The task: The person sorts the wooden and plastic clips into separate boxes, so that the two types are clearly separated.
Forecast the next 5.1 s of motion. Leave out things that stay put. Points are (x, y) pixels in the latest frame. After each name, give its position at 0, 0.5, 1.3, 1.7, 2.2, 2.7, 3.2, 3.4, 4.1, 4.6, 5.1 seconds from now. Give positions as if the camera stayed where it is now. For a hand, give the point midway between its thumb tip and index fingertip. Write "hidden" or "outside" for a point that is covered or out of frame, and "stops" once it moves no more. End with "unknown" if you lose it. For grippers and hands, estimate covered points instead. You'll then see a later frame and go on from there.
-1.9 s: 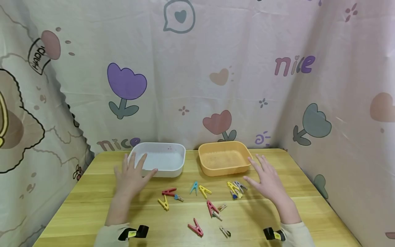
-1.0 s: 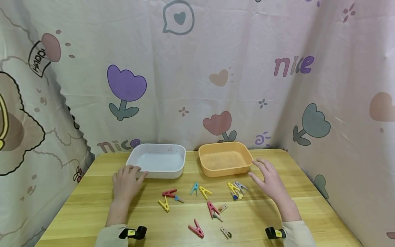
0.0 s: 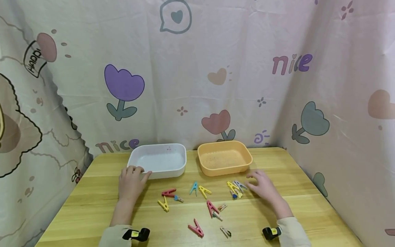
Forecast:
gray-blue plastic clip: (239, 185) (239, 185) (240, 185) (237, 187) (227, 189) (215, 185) (203, 178) (199, 175) (189, 162) (183, 154) (179, 149)
right hand: (243, 182) (243, 190) (244, 190) (241, 191) (231, 190) (218, 185) (205, 178) (201, 175) (191, 160) (186, 153) (181, 148)

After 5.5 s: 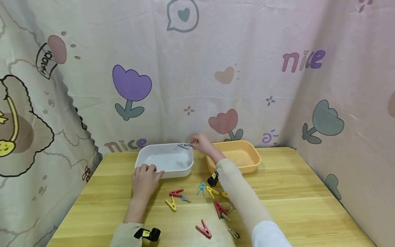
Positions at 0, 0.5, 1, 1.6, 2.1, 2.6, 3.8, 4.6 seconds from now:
gray-blue plastic clip: (184, 145) (181, 146) (183, 159) stops
right hand: (186, 145) (183, 146) (183, 145) (189, 141) (198, 142) (208, 150) (229, 185) (233, 198)

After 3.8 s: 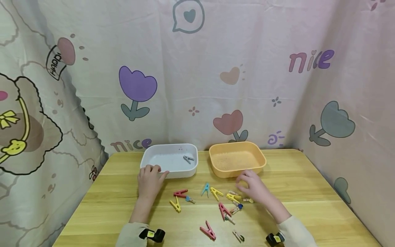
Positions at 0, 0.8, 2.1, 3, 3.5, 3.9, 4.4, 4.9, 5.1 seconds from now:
yellow plastic clip: (233, 198) (233, 198) (231, 190) (221, 179) (212, 171) (204, 164) (193, 154) (187, 146) (183, 145)
right hand: (233, 187) (237, 200) (235, 192) (225, 179) (215, 171) (206, 163) (197, 154) (189, 148) (185, 146)

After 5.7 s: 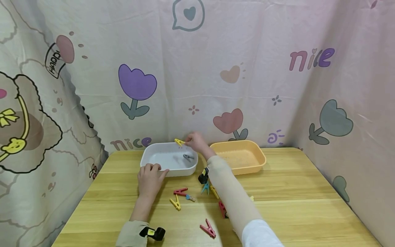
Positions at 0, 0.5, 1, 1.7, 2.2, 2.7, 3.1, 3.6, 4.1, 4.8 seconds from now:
yellow plastic clip: (180, 142) (178, 142) (177, 158) stops
right hand: (181, 145) (179, 145) (179, 145) (185, 148) (193, 159) (206, 170) (215, 181) (218, 193) (217, 195) (216, 189)

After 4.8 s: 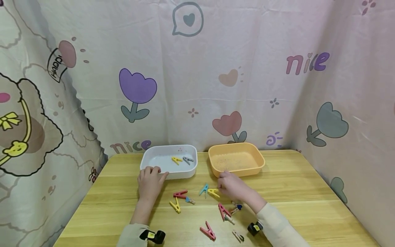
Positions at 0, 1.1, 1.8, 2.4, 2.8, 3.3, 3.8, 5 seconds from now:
yellow plastic clip: (214, 192) (196, 165) (182, 160) (183, 167) stops
right hand: (215, 191) (197, 164) (184, 159) (179, 155) (181, 157) (192, 166) (200, 181) (203, 189)

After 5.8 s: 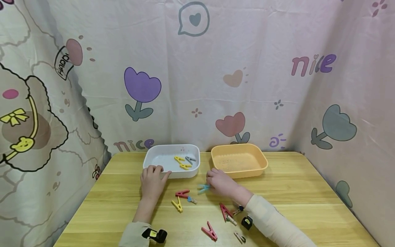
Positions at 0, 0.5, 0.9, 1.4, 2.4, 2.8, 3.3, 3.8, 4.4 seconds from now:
turquoise plastic clip: (204, 188) (203, 181) (200, 173) (192, 165) (180, 158) (177, 157) (174, 154) (173, 165) (173, 165)
right hand: (206, 189) (205, 182) (201, 174) (193, 167) (181, 160) (178, 159) (174, 157) stops

